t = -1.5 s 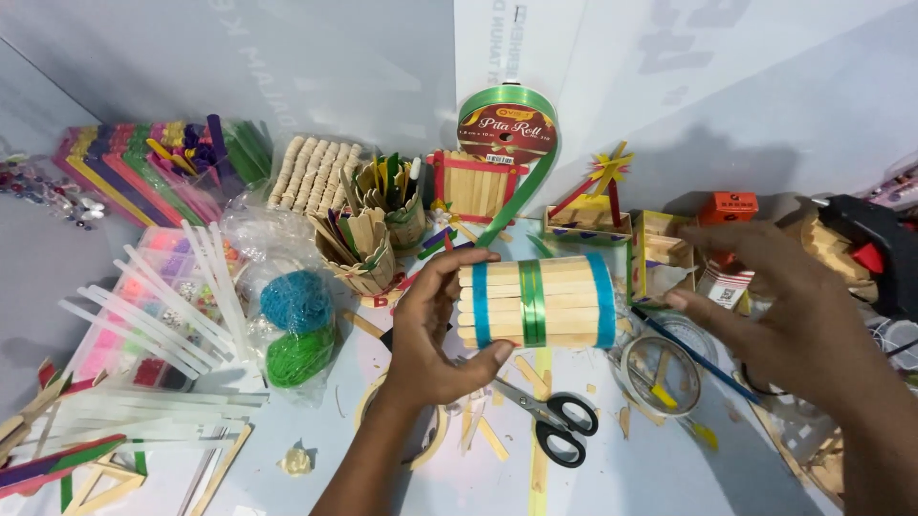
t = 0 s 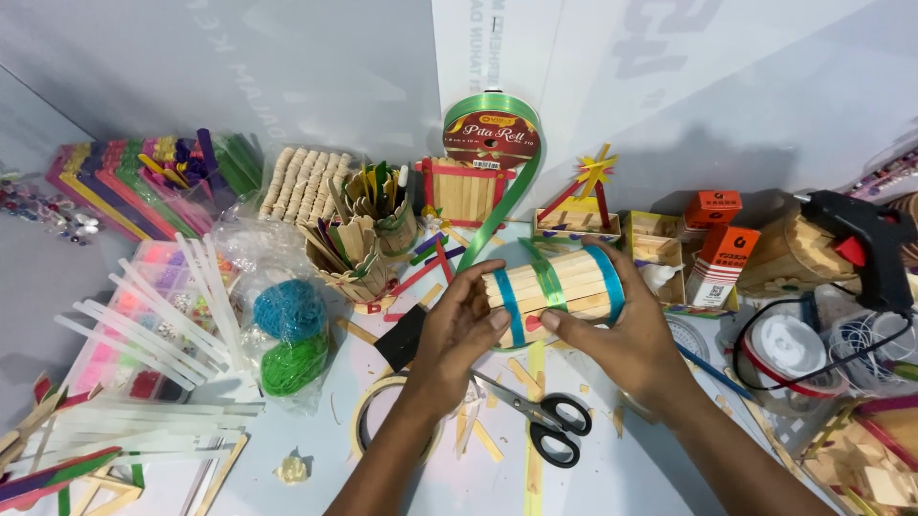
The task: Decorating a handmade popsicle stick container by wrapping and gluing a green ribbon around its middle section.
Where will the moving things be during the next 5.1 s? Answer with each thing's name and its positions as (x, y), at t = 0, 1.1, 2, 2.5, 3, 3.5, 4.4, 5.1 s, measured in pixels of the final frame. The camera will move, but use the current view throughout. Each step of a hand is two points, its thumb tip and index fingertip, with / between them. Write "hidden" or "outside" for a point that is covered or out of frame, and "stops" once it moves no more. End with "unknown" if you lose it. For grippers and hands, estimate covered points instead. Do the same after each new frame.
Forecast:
popsicle stick container with blue and green bands: (554, 294) (544, 300) (516, 283) (516, 288) (518, 287) (521, 284) stops
small white glue bottle: (657, 277) (657, 277) (657, 277) (656, 276) (676, 261) (595, 357) stops
left hand: (504, 316)/(502, 263) (529, 350)/(504, 278) (502, 332)/(460, 243) (501, 340)/(452, 246) (506, 341)/(453, 248) (511, 336)/(454, 248) (515, 338)/(462, 249) (516, 338)/(463, 251)
right hand: (546, 313)/(580, 240) (542, 342)/(569, 251) (692, 268)/(686, 233) (650, 287)/(670, 271) (665, 270)/(679, 247) (587, 377)/(582, 340) (578, 373)/(571, 357) (581, 369)/(575, 352)

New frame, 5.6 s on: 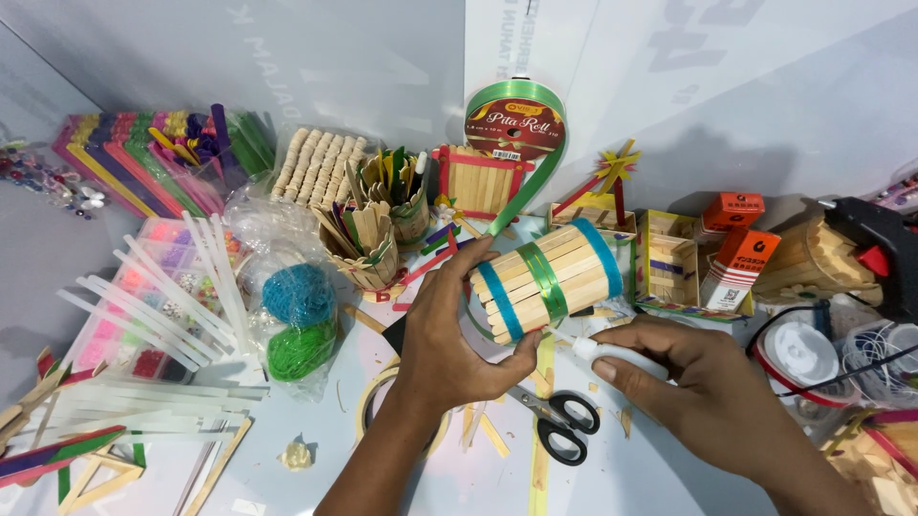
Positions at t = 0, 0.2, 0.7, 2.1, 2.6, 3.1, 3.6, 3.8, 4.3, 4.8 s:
popsicle stick container with blue and green bands: (546, 281) (546, 281) (546, 282) (540, 289) (534, 294) (531, 292) (530, 290) (531, 290) (529, 286) (530, 282)
small white glue bottle: (618, 360) (616, 358) (616, 358) (579, 362) (572, 357) (567, 354) (564, 354) (562, 354) stops
left hand: (533, 335)/(482, 241) (535, 335)/(483, 243) (534, 335)/(483, 244) (529, 325)/(489, 248) (518, 316)/(490, 259) (515, 315)/(487, 259) (512, 318)/(488, 259) (511, 318)/(490, 264) (510, 313)/(509, 274) (508, 315)/(504, 271)
right hand: (601, 363)/(587, 355) (599, 363)/(585, 353) (599, 364)/(586, 352) (554, 365)/(536, 316) (550, 359)/(530, 310) (543, 358)/(526, 308) stops

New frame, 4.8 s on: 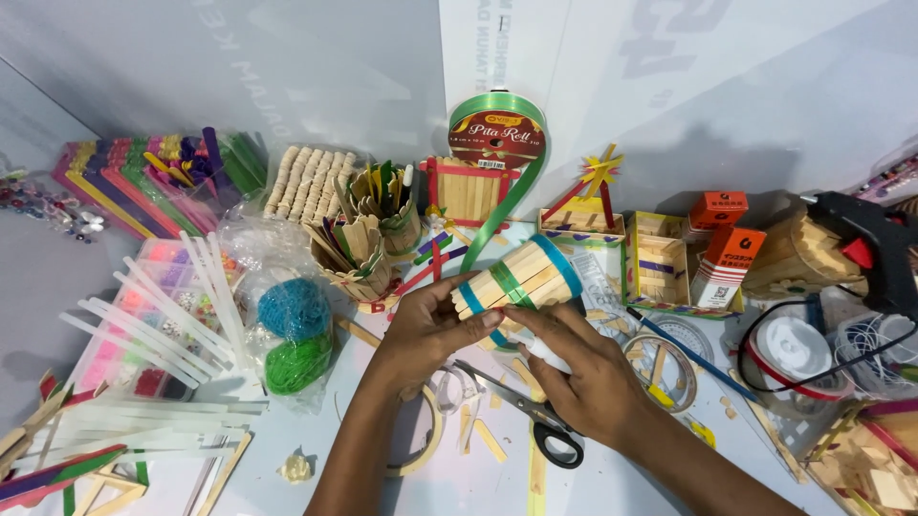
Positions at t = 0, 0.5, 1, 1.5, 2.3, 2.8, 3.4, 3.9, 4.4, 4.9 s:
popsicle stick container with blue and green bands: (516, 285) (511, 280) (510, 283) (508, 280) (520, 271) (519, 271) (520, 270) (519, 269) (519, 263) (509, 263)
small white glue bottle: (545, 351) (555, 345) (583, 299) (559, 299) (579, 290) (581, 290) (578, 291) (609, 279) (627, 267) (620, 274)
left hand: (496, 319)/(493, 276) (495, 313)/(488, 271) (511, 314)/(488, 274) (512, 320)/(483, 272) (525, 340)/(493, 273) (520, 341)/(484, 265) (522, 338)/(485, 262) (512, 337)/(480, 255) (517, 332)/(463, 234) (511, 320)/(447, 230)
right hand: (531, 353)/(510, 307) (526, 349)/(513, 301) (528, 303)/(550, 302) (513, 303)/(540, 314) (524, 282)/(542, 297) (531, 285)/(550, 298) (524, 293)/(547, 302) (563, 269)/(571, 281) (581, 260)/(587, 249) (576, 269)/(583, 254)

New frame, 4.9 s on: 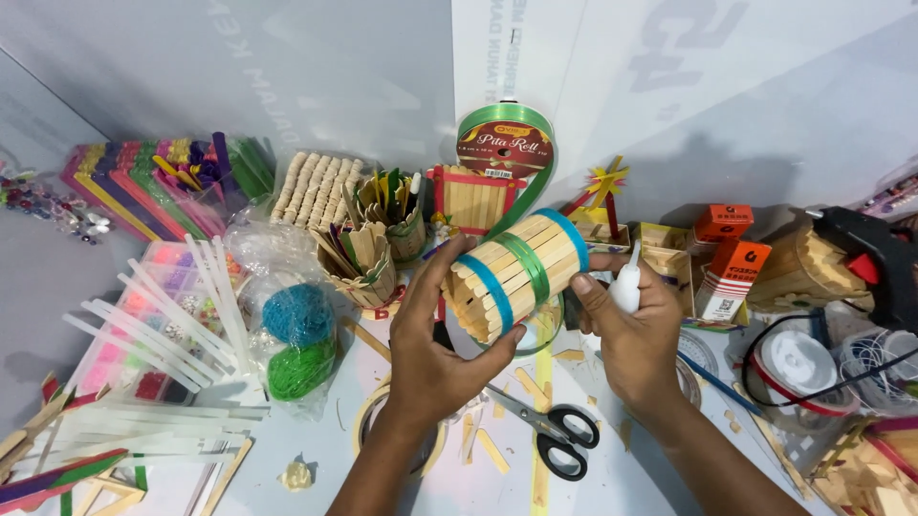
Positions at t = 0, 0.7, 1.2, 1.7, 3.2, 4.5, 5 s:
popsicle stick container with blue and green bands: (516, 272) (507, 278) (476, 269) (492, 298) (500, 336) (548, 338) (544, 344)
small white glue bottle: (627, 285) (608, 289) (608, 292) (695, 267) hidden (670, 313) (670, 313)
left hand: (519, 329)/(457, 239) (517, 328)/(446, 230) (481, 305)/(406, 221) (469, 299)/(435, 227) (494, 313)/(476, 247) (574, 368)/(534, 275) (555, 348)/(530, 276)
right hand: (583, 279)/(590, 264) (566, 287)/(569, 272) (605, 262)/(576, 260) (676, 260)/(666, 265) (667, 280)/(695, 256) (549, 408)/(578, 329) (545, 407)/(568, 333)

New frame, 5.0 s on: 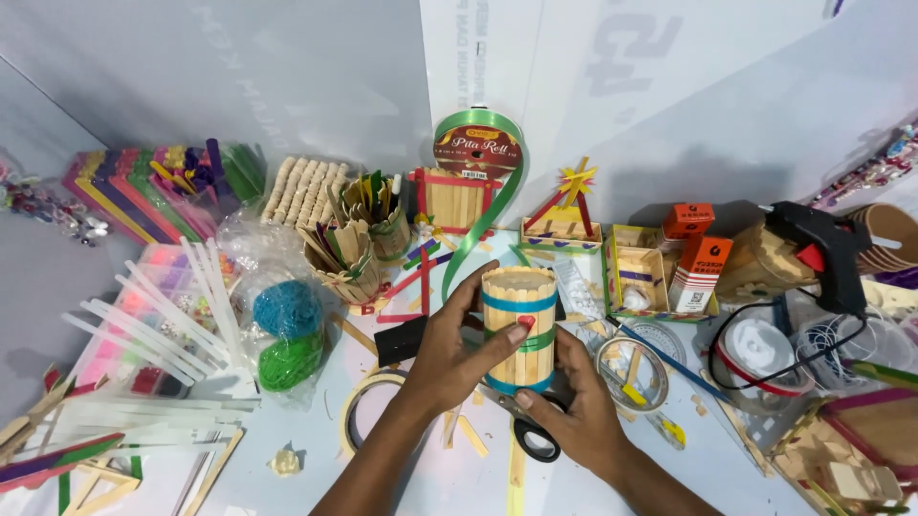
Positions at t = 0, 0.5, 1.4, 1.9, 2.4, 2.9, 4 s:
popsicle stick container with blue and green bands: (518, 330) (520, 337) (518, 340) (516, 338) (516, 338) (414, 286) (382, 284)
left hand: (522, 328)/(504, 267) (527, 343)/(498, 261) (507, 327)/(501, 259) (503, 315)/(500, 262) (506, 319)/(493, 257) (402, 276)/(372, 224) (342, 309)/(300, 224)
right hand: (520, 390)/(543, 322) (518, 401)/(543, 325) (518, 404)/(542, 327) (517, 402)/(545, 329) (511, 399)/(548, 327) (529, 376)/(536, 336) (521, 463)/(523, 389)

